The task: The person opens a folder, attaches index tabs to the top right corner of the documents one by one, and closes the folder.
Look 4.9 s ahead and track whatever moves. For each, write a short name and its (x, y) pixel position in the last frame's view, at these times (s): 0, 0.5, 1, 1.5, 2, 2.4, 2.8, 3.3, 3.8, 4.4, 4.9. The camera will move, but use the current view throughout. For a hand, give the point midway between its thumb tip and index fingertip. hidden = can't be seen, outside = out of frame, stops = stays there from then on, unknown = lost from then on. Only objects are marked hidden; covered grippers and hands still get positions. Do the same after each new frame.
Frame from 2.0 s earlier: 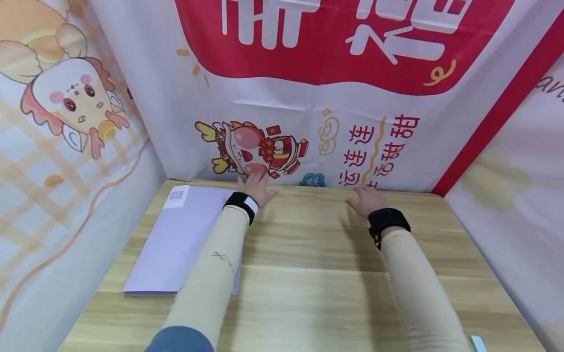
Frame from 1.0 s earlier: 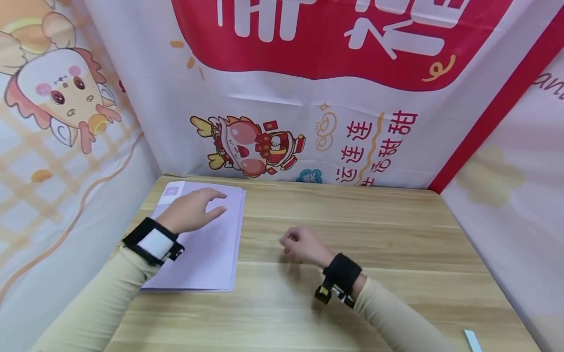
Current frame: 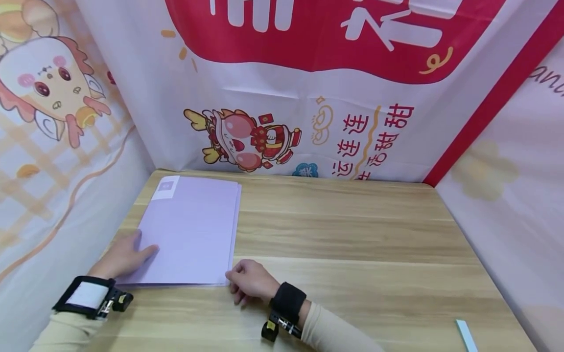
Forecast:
lavender folder with clipped documents: (189, 229) (189, 229) (189, 229) (189, 228) (190, 227) (190, 227) (191, 228) (197, 230) (209, 233) (236, 237) (260, 239)
left hand: (143, 236) (143, 241) (143, 241) (143, 241) (143, 240) (144, 240) (144, 240) (150, 242) (164, 246) (190, 248) (215, 251)
right hand: (224, 278) (221, 277) (221, 277) (220, 270) (219, 275) (220, 274) (221, 274) (226, 276) (241, 280) (270, 283) (301, 289)

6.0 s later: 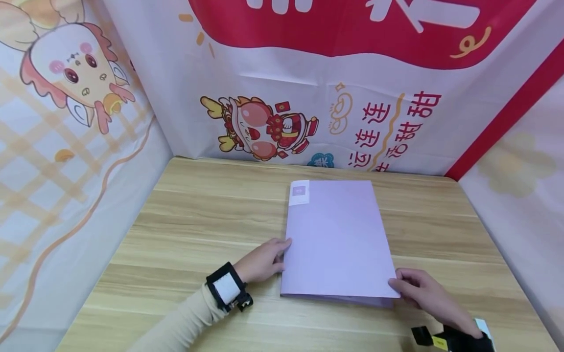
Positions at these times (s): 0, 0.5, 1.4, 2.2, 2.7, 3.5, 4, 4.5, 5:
lavender folder with clipped documents: (337, 239) (356, 242) (348, 243) (330, 225) (328, 237) (323, 240) stops
left hand: (284, 252) (299, 258) (310, 262) (309, 266) unknown
right hand: (392, 286) (418, 285) (376, 256) (292, 250) (259, 261) (229, 272) (224, 276) (225, 279) (227, 283)

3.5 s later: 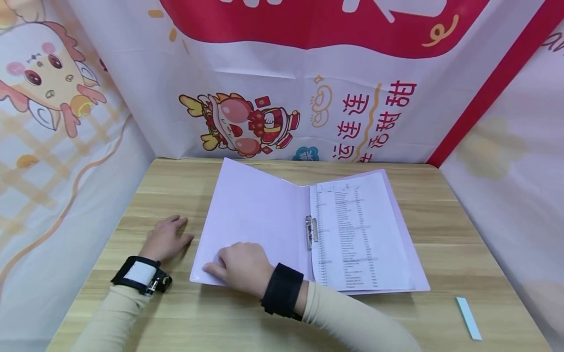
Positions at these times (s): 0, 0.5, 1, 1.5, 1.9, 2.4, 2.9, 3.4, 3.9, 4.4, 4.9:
left hand: (185, 226) (184, 226) (184, 226) (185, 226) (199, 227) (207, 235) unknown
right hand: (213, 269) (210, 274) (211, 278) (214, 281) (214, 281) (215, 281) (234, 265) (286, 237) (339, 230) (369, 238) (377, 251)

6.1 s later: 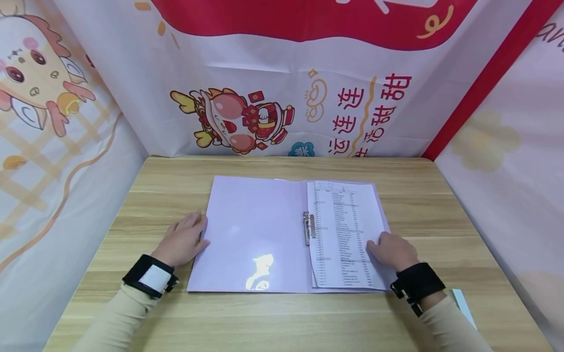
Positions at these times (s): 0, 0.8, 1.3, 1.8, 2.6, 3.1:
left hand: (204, 228) (226, 236) (230, 236) (289, 273) (322, 263) (319, 265)
right hand: (372, 248) (365, 250) (361, 252) (355, 253) stops

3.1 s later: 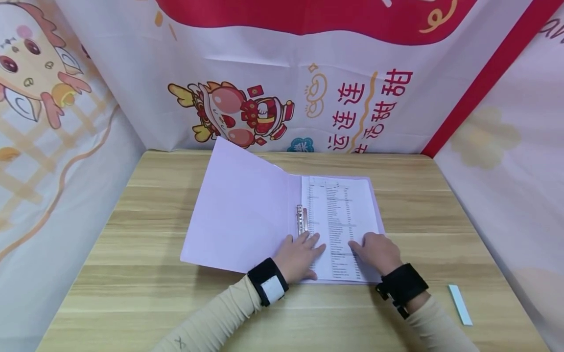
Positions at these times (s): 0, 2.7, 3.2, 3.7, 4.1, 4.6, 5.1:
light blue index tab pad: (460, 304) hidden hidden (450, 288) (426, 268) (390, 258) (356, 260)

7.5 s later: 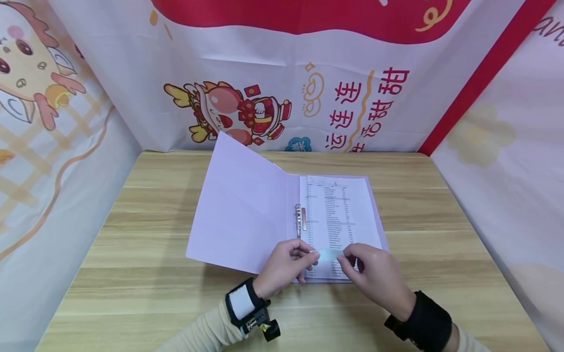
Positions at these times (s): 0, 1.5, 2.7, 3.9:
light blue index tab pad: (327, 255) (320, 261) (320, 262) (322, 278)
single light blue index tab: hidden hidden (331, 255) (345, 244)
left hand: (314, 255) (325, 265) (319, 267) (326, 282)
right hand: (336, 261) (327, 261) (336, 258) (354, 246)

